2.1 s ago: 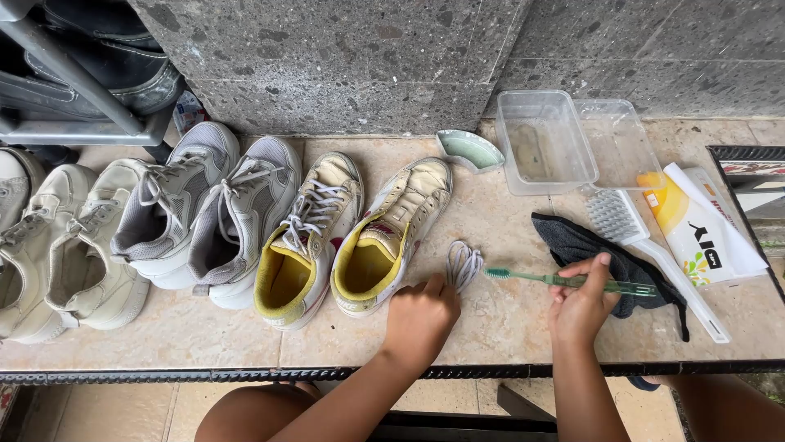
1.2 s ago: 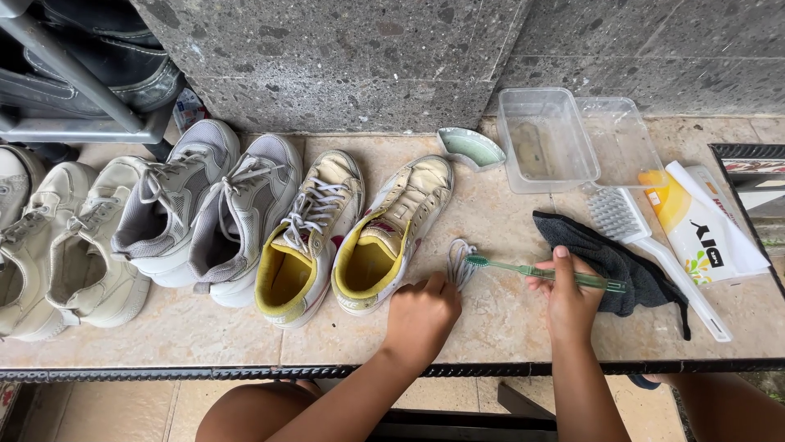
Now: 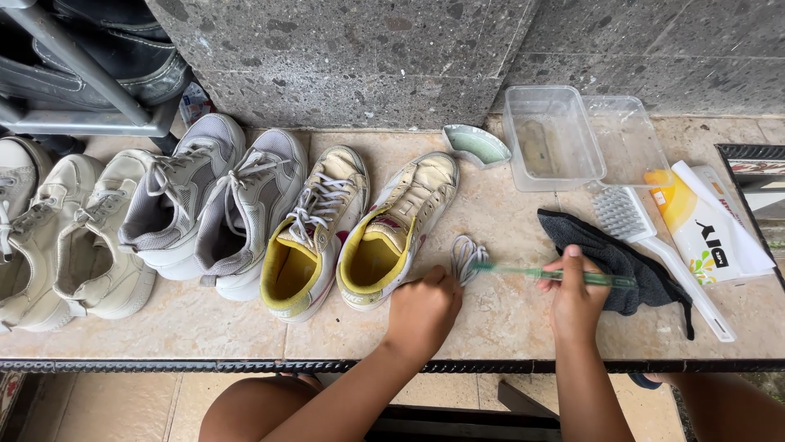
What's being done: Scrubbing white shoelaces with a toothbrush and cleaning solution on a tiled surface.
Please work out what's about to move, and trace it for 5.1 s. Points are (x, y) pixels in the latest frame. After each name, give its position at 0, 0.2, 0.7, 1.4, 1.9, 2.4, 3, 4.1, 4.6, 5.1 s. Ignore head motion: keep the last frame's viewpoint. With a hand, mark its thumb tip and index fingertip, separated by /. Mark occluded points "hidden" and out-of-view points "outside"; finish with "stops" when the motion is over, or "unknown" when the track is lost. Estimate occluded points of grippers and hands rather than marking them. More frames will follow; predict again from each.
green toothbrush: (553, 275) (547, 277) (544, 275) stops
right hand: (574, 247)/(546, 268) (560, 253)/(536, 272) (564, 248)/(536, 270) (567, 250)/(539, 276) (553, 252)/(532, 271) (554, 255)/(531, 273) (548, 251)/(528, 269) (544, 255)/(529, 273) (556, 254)/(537, 277) (552, 252)/(531, 272)

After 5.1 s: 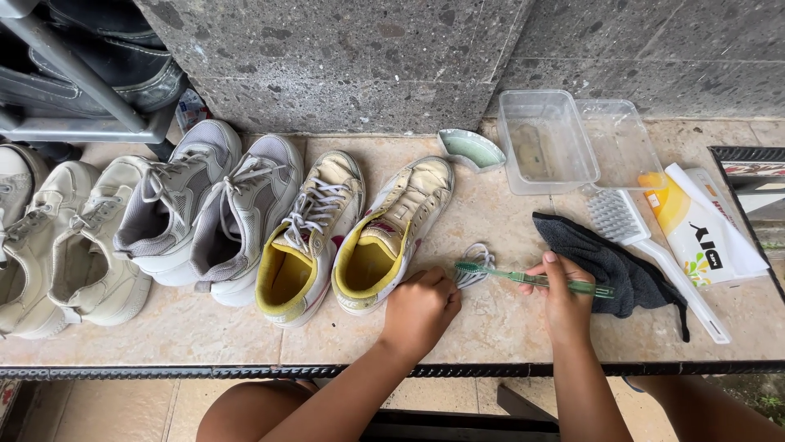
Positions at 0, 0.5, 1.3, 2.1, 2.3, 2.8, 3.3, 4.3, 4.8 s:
green toothbrush: (535, 280) (543, 282) (547, 280) (552, 279) (555, 278) (554, 280) (556, 274) (544, 283) (546, 284)
right hand: (547, 253)/(527, 274) (559, 254)/(540, 277) (567, 252)/(545, 276) (571, 252)/(550, 276) (572, 253)/(552, 276) (575, 253)/(553, 278) (580, 250)/(551, 272) (565, 255)/(540, 279) (578, 252)/(546, 280)

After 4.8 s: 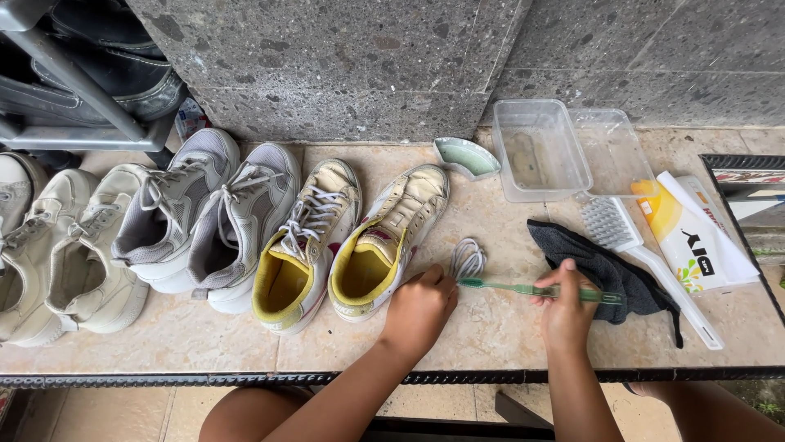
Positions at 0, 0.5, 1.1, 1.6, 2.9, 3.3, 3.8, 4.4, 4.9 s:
green toothbrush: (540, 291) (546, 290) (539, 291) (539, 292) (550, 290) (555, 293) (540, 294) (545, 293) (542, 270)
right hand: (571, 260)/(540, 287) (580, 261)/(546, 289) (568, 265)/(539, 290) (567, 263)/(540, 289) (582, 266)/(548, 289) (587, 269)/(552, 292) (570, 264)/(541, 292) (577, 263)/(545, 290) (550, 271)/(546, 269)

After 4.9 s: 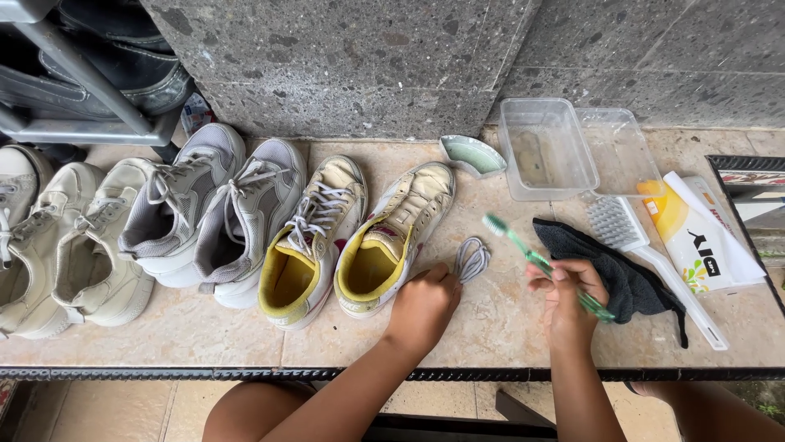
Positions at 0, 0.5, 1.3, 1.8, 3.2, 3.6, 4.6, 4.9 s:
green toothbrush: (548, 268) (542, 211) (510, 195) (511, 194) (528, 209) stops
right hand: (556, 269)/(552, 267) (556, 221)/(559, 221) (521, 201)/(523, 203) (522, 201)/(523, 202) (539, 217)/(543, 215) stops

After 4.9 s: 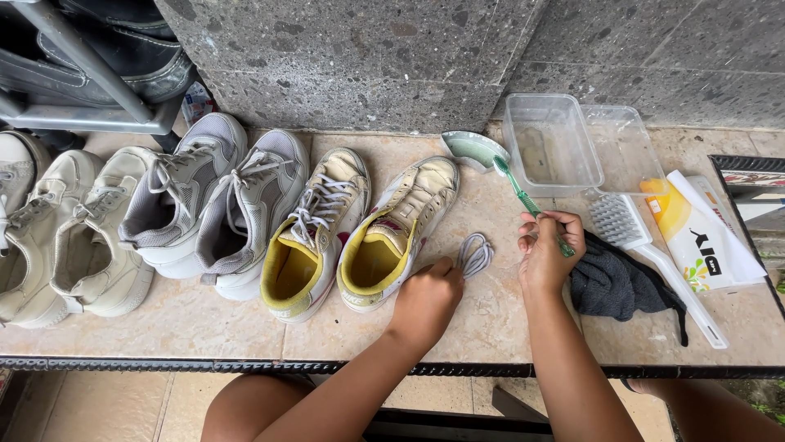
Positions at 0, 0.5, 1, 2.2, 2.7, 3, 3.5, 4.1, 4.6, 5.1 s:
green toothbrush: (532, 205) (528, 200) (516, 202) (513, 202) (516, 203) (517, 202) (509, 199) (523, 250) (542, 285) (542, 288)
right hand: (537, 216)/(544, 215) (533, 212)/(540, 210) (522, 216)/(529, 212) (525, 213)/(526, 211) (527, 215)/(529, 212) (528, 216)/(530, 213) (517, 211)/(520, 207) (546, 256)/(542, 249) (547, 288)/(552, 287) (550, 289)/(552, 291)

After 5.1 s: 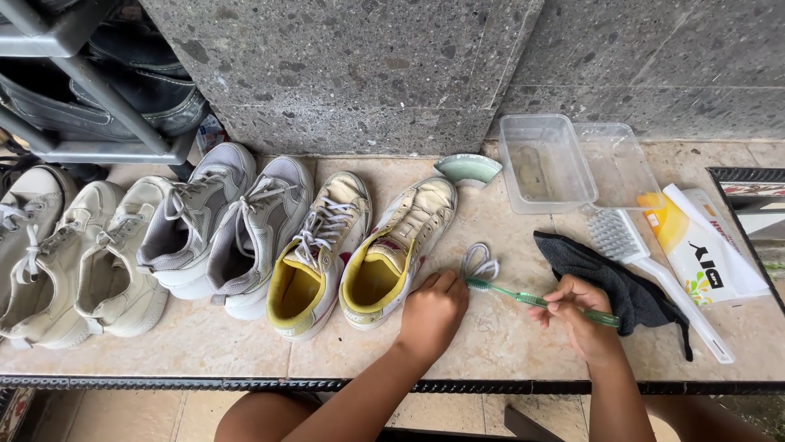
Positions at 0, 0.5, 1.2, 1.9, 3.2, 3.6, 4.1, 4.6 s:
green toothbrush: (542, 302) (541, 291) (545, 291) (544, 295) (551, 297) (557, 297) (541, 297) (543, 294)
left hand: (463, 288)/(459, 291) (465, 292)/(462, 298) (465, 294)/(460, 295) (459, 292)/(451, 291) (446, 308)/(448, 309) (441, 309)/(447, 309) (453, 299)/(449, 304) (450, 302)/(448, 305)
right hand: (550, 302)/(552, 305) (550, 296)/(547, 293) (556, 295)/(553, 292) (549, 300)/(552, 298) (560, 298)/(565, 302) (566, 289)/(578, 306) (548, 291)/(555, 305) (551, 285)/(559, 304)

